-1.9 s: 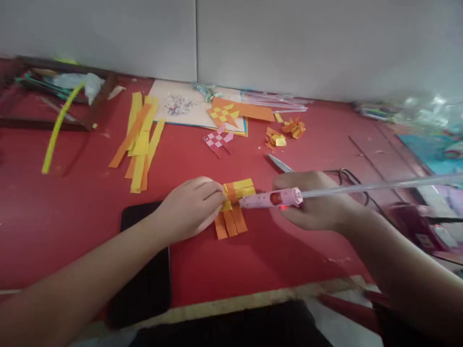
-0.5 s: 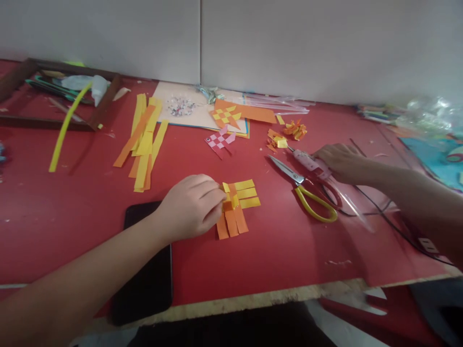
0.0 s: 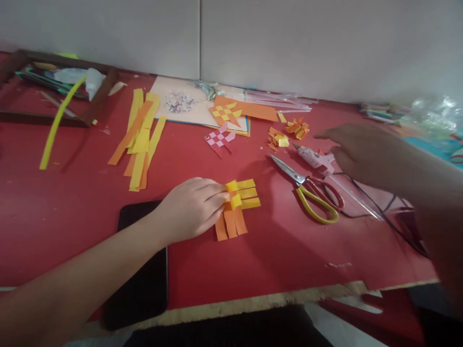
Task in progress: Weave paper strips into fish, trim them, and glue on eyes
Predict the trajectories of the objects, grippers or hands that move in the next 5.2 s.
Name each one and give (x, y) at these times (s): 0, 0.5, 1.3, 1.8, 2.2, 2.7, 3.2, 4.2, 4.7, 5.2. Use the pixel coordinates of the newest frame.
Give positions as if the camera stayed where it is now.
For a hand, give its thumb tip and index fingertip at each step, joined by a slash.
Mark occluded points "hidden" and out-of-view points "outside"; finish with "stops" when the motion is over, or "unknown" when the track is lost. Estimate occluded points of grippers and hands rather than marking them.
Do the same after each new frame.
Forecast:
left hand: (224, 206)/(229, 198) (222, 208)/(231, 195) (220, 207)/(230, 193) (220, 206)/(234, 192) (225, 205)/(233, 193) (230, 211)/(229, 210) (228, 210)/(233, 207) (166, 213)/(158, 190) (166, 211)/(160, 194) (207, 202)/(202, 185)
right hand: (333, 150)/(313, 140) (241, 178)/(247, 174) (246, 179)/(248, 180) (248, 197)/(250, 192) (253, 199)/(251, 194) (254, 200)/(252, 195) (254, 200)/(251, 198) (247, 205)/(244, 208) (256, 194)/(252, 197) (245, 199)/(237, 179)

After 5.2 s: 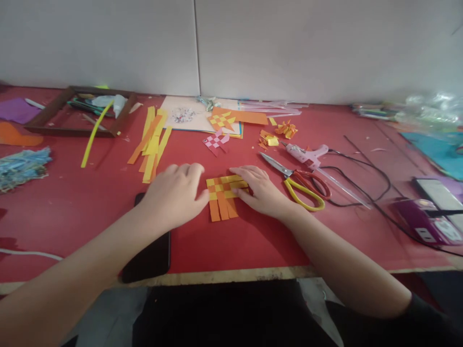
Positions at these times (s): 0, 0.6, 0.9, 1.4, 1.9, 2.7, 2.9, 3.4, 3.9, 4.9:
orange and yellow woven paper piece: (224, 194) (225, 188) (225, 185) (228, 176) (244, 167) (209, 150) (223, 159) (236, 171) stops
left hand: (203, 189)/(199, 177) (225, 184)/(221, 179) (230, 178)/(225, 174) (224, 167)/(219, 166) (226, 165)/(217, 161) (203, 150)/(202, 145) (215, 159)/(213, 151) (234, 178)/(229, 165) (235, 178)/(232, 165) (236, 183)/(232, 167)
right hand: (236, 189)/(229, 172) (236, 185)/(240, 159) (245, 169)/(245, 165) (249, 175)/(244, 164) (253, 171)/(255, 170) (239, 192)/(234, 192) (243, 179)/(241, 179) (242, 175)/(237, 171) (237, 182)/(236, 174) (236, 183)/(233, 176)

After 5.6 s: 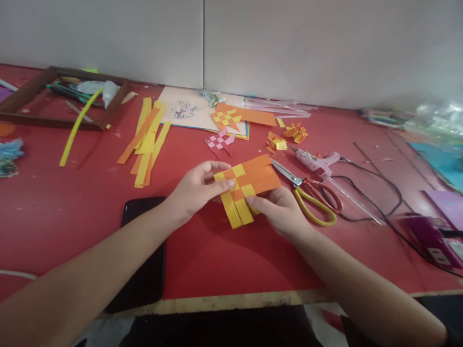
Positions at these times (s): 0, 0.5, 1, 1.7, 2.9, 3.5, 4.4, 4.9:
orange and yellow woven paper piece: (242, 188) (232, 174) (228, 178) (232, 182) (244, 198) (243, 193) (245, 182) (245, 181)
left hand: (236, 179)/(228, 169) (235, 180)/(231, 168) (238, 188)/(232, 176) (245, 191)/(236, 176) (239, 188)/(231, 203) (236, 180)/(234, 188) (228, 191)/(235, 191) (227, 192)/(231, 191)
right hand: (247, 195)/(244, 189) (253, 183)/(259, 169) (254, 190)/(269, 172) (247, 196)/(260, 174) (243, 193)/(248, 172) (252, 194)/(251, 190) (312, 164)/(305, 149) (328, 164)/(316, 157)

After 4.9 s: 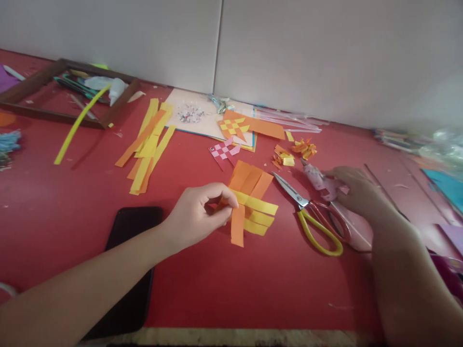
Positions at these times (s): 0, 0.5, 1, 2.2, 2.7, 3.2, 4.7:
pink hot glue gun: (320, 183) (332, 235) (307, 237) (324, 191) (326, 201) stops
orange and yellow woven paper piece: (247, 200) (249, 198) (247, 197) (245, 193) (244, 202) (249, 224) (248, 219)
left hand: (227, 210)/(232, 210) (229, 208)/(235, 211) (234, 207)/(231, 212) (238, 200)/(239, 196) (240, 199)/(237, 202) (251, 222)/(242, 226) (253, 216)/(246, 204)
right hand: (336, 185)/(323, 177) (300, 214)/(297, 205) (289, 222)/(287, 220) (337, 199)/(324, 185) (376, 185)/(383, 170) (260, 202)/(270, 178) (256, 200)/(264, 182)

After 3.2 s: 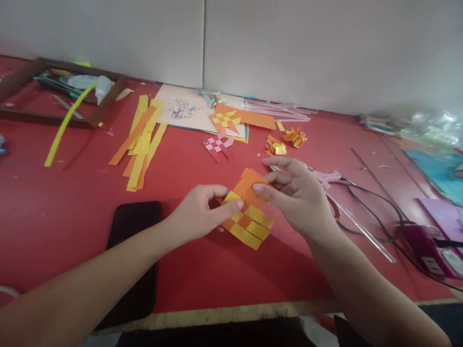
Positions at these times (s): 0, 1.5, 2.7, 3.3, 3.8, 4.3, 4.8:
orange and yellow woven paper piece: (246, 209) (244, 205) (242, 195) (234, 211) (233, 209) (232, 207) (229, 215)
scissors with red and yellow handles: (316, 209) (316, 209) (316, 209) (316, 209) (316, 209) (301, 194) (301, 221)
left hand: (248, 206)/(239, 212) (248, 200)/(242, 191) (227, 180)/(207, 149) (237, 202)/(237, 179) (240, 203)/(237, 199) (227, 198)/(231, 199) (221, 202)/(229, 206)
right hand: (254, 187)/(263, 164) (251, 186)/(257, 169) (249, 194)/(259, 162) (251, 195)/(245, 183) (252, 195)/(245, 188) (310, 213)/(307, 198) (307, 229)/(312, 218)

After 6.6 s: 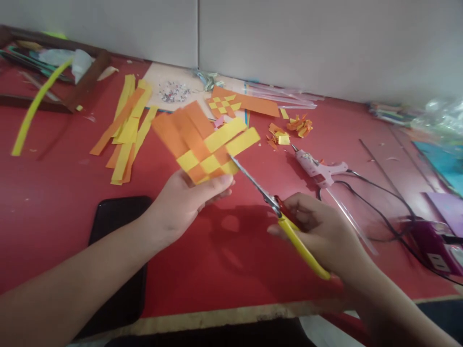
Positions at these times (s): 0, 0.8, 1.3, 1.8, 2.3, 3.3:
orange and yellow woven paper piece: (204, 147) (200, 157) (203, 159) (201, 161) (200, 162) (206, 171)
scissors with red and yellow handles: (281, 213) (275, 219) (277, 217) (275, 221) (276, 223) (275, 225)
left hand: (231, 174)/(223, 171) (222, 167)/(222, 168) (216, 159)/(220, 158) (220, 167)/(220, 161) (221, 166)/(221, 162) (215, 166)/(219, 168)
right hand: (265, 224)/(288, 221) (264, 235)/(276, 227) (267, 237)/(281, 231) (262, 237)/(288, 237) (262, 240)/(286, 238) (259, 243)/(285, 238)

